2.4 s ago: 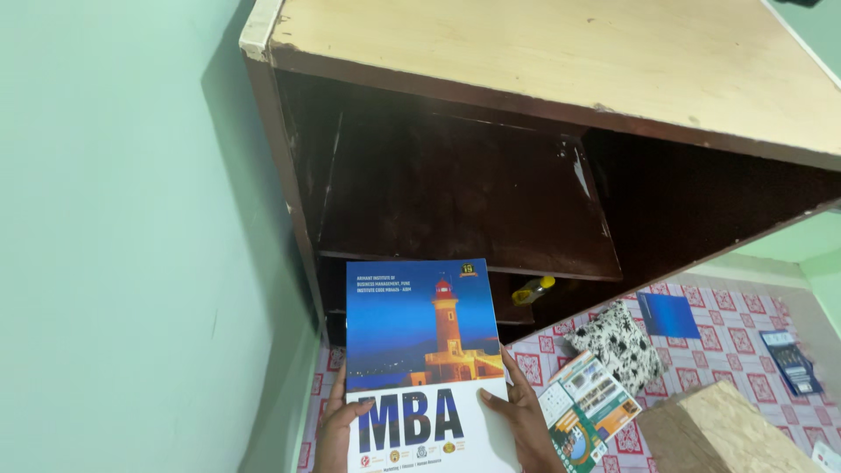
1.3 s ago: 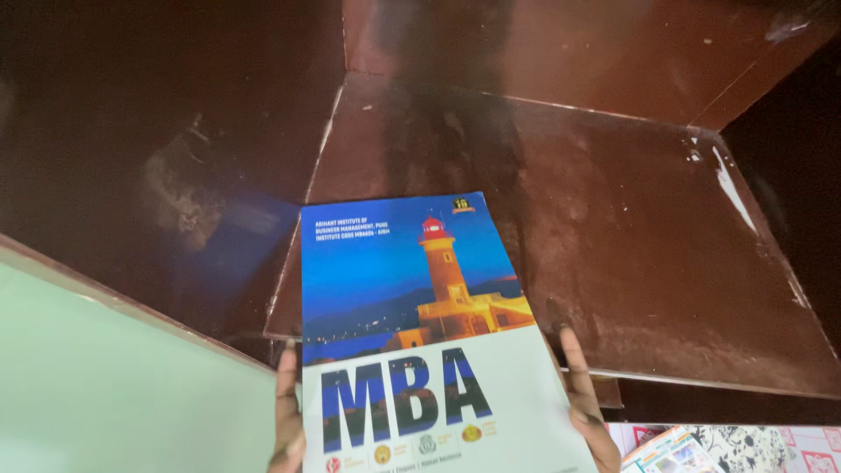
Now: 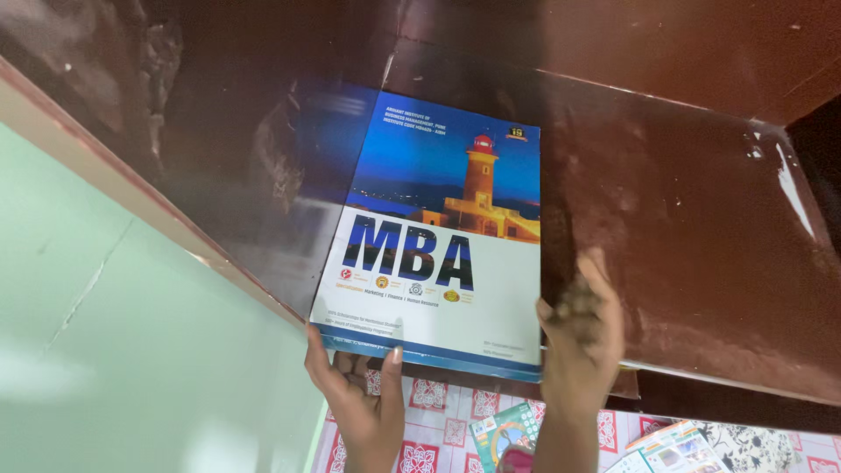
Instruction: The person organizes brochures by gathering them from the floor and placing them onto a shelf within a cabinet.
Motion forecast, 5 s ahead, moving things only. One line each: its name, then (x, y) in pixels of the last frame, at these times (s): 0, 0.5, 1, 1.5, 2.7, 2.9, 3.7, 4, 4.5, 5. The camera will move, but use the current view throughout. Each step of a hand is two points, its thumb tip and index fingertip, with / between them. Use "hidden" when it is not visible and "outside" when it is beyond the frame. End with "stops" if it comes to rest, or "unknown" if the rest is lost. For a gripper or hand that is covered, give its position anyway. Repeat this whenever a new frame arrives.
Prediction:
blue and white MBA lighthouse brochure stack: (438, 234) (442, 228) (453, 214) (473, 218) hidden hidden hidden hidden hidden hidden
left hand: (393, 354)/(313, 327) (427, 365)/(403, 337) (432, 360)/(411, 329) outside unknown
right hand: (539, 309)/(573, 262) (487, 387)/(499, 345) (502, 354)/(502, 340) outside unknown

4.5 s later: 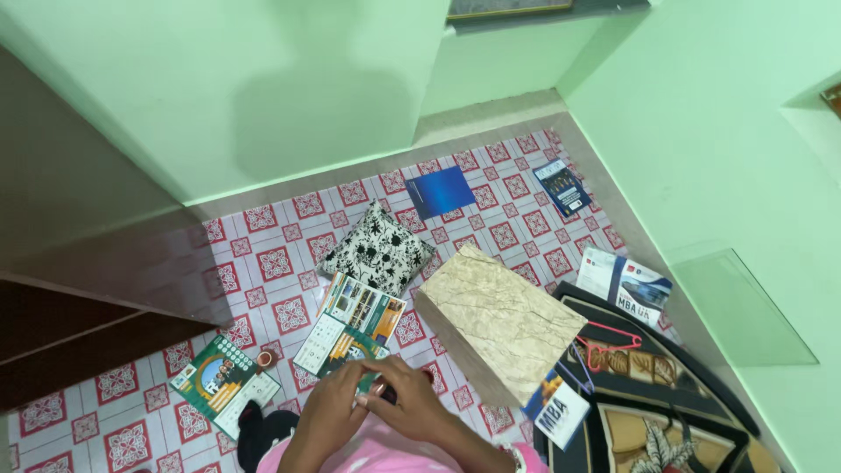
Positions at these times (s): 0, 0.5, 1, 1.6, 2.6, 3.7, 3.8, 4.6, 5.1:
green ASM brochure with photo pages: (364, 309) (364, 309) (364, 309) (364, 309) (364, 309) (364, 309) (364, 309) (364, 314) (340, 309)
left hand: (367, 399)/(366, 372) (357, 345)/(356, 320) (340, 331)/(342, 304) (426, 330)/(413, 316) (379, 337)/(372, 322) (381, 335)/(369, 317) (382, 333)/(370, 316) (375, 324)/(359, 312) (353, 310)/(345, 304)
right hand: (363, 403)/(363, 365) (351, 339)/(354, 305) (334, 328)/(337, 296) (427, 333)/(412, 301) (375, 330)/(368, 315) (386, 321)/(395, 306) (394, 318)/(405, 304) (384, 313)/(387, 309) (363, 334)/(359, 329)

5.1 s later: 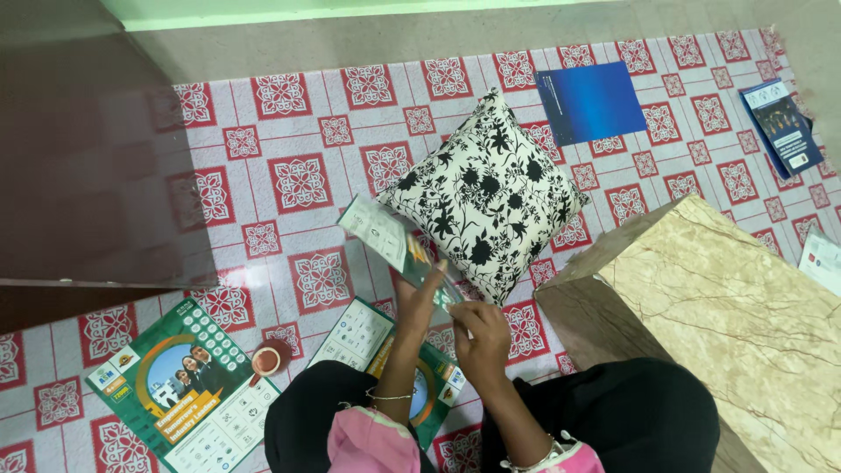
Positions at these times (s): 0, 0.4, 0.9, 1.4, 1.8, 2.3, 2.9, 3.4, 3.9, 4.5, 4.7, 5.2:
green ASM brochure with photo pages: (405, 255) (409, 247) (410, 248) (409, 250) (389, 246) (383, 228) (385, 246) (421, 229) (398, 229) hidden hidden hidden
green ASM brochure: (384, 365) (384, 365) (391, 372) (393, 368) (443, 304) (470, 243) (490, 300) (492, 284) (473, 278) (453, 275) (457, 267) (473, 284)
left hand: (440, 266)/(418, 247) (406, 265)/(408, 255) (411, 270)/(410, 259) (410, 270)/(409, 260) (399, 269)/(396, 252) (398, 266)/(395, 245) (378, 256)/(376, 240) (394, 266)/(401, 254) (413, 265)/(436, 259) (399, 251)/(424, 239) (428, 259)/(422, 243) (447, 275)/(446, 257)
right hand: (457, 317)/(453, 308) (435, 339)/(433, 312) (417, 357)/(427, 331) (438, 368)/(450, 347) (479, 307)/(486, 294) (528, 286)/(524, 274) (604, 308)/(580, 289) (561, 285)/(552, 278) (526, 288)/(517, 266) (520, 275)/(524, 252) (526, 275)/(537, 246) (538, 263)/(552, 237)

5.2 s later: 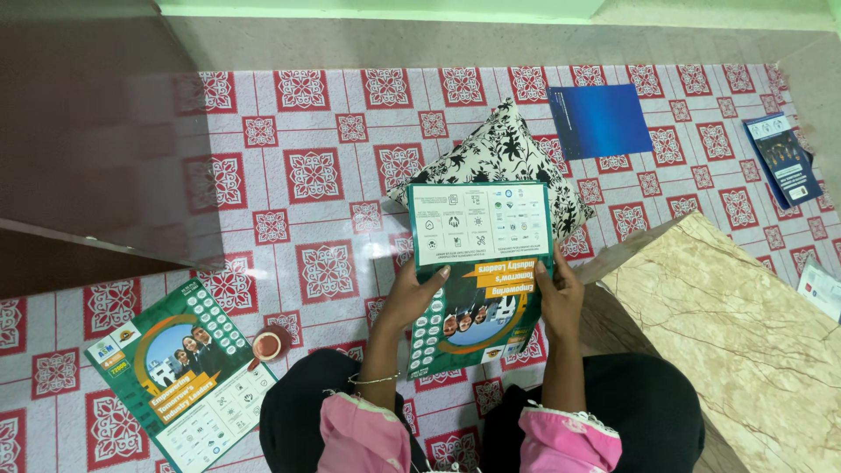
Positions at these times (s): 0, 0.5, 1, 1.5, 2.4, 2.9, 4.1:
green ASM brochure: (476, 276) (461, 288) (452, 286) (437, 255) (441, 300) (439, 285) (420, 234)
left hand: (448, 271)/(447, 254) (434, 273)/(429, 251) (430, 276)/(382, 220) (409, 259)/(348, 210) (460, 297)/(458, 288) (430, 279)/(420, 278) (350, 240)/(343, 245)
right hand: (536, 265)/(551, 241) (522, 272)/(532, 248) (501, 284)/(524, 245) (497, 296)/(502, 264) (492, 295)/(485, 290) (498, 270)/(541, 255) (471, 269)/(483, 240)

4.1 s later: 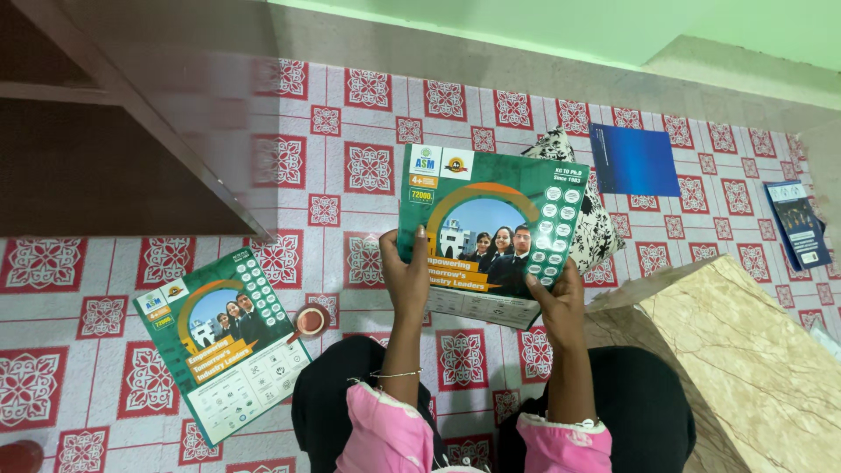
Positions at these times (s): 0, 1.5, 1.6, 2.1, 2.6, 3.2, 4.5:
green ASM brochure: (486, 236) (270, 268) (273, 284) (195, 332) (131, 336) (138, 337) (138, 325)
green ASM brochure: (223, 343) (223, 343) (223, 343) (223, 343) (223, 343) (245, 316) (231, 308)
left hand: (421, 231)/(410, 236) (212, 316)/(234, 326) (202, 320)/(218, 331) (164, 365)/(144, 365) (138, 380)/(120, 372) (148, 382)/(126, 373) (143, 362)/(135, 363)
right hand: (529, 277)/(543, 252) (334, 252)/(319, 222) (327, 261)/(312, 233) (292, 310)/(285, 292) (300, 357)/(292, 337) (300, 356)/(319, 337) (324, 288)/(318, 288)

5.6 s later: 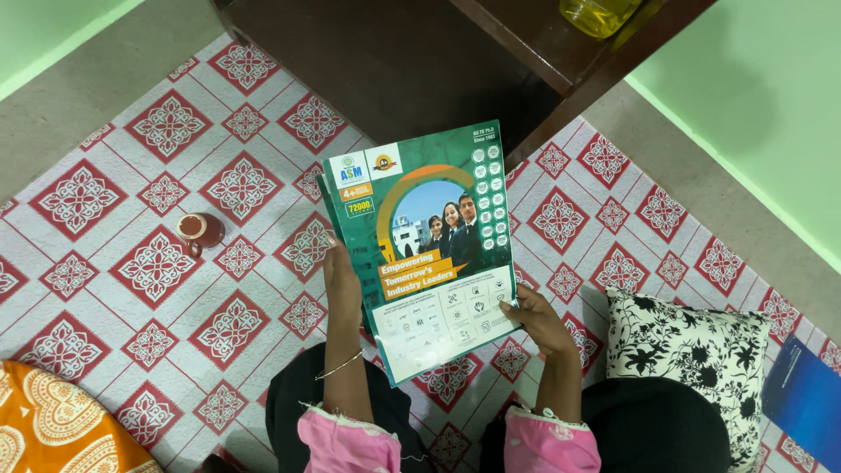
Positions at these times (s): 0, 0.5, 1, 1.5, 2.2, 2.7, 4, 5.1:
green ASM brochure: (424, 250) (425, 260) (483, 275) (519, 288) (518, 307) (530, 324) hidden hidden
left hand: (334, 240)/(360, 240) (383, 250)/(392, 249) (395, 282)/(402, 276) (430, 289)/(428, 277) (450, 307)/(449, 297) (467, 304)/(471, 291) (464, 340)/(440, 307) unknown
right hand: (500, 305)/(490, 291) (499, 307)/(501, 282) (496, 292)/(501, 276) (507, 313)/(512, 297) (520, 313)/(539, 269) (557, 324)/(561, 312) (666, 327)/(682, 221) unknown

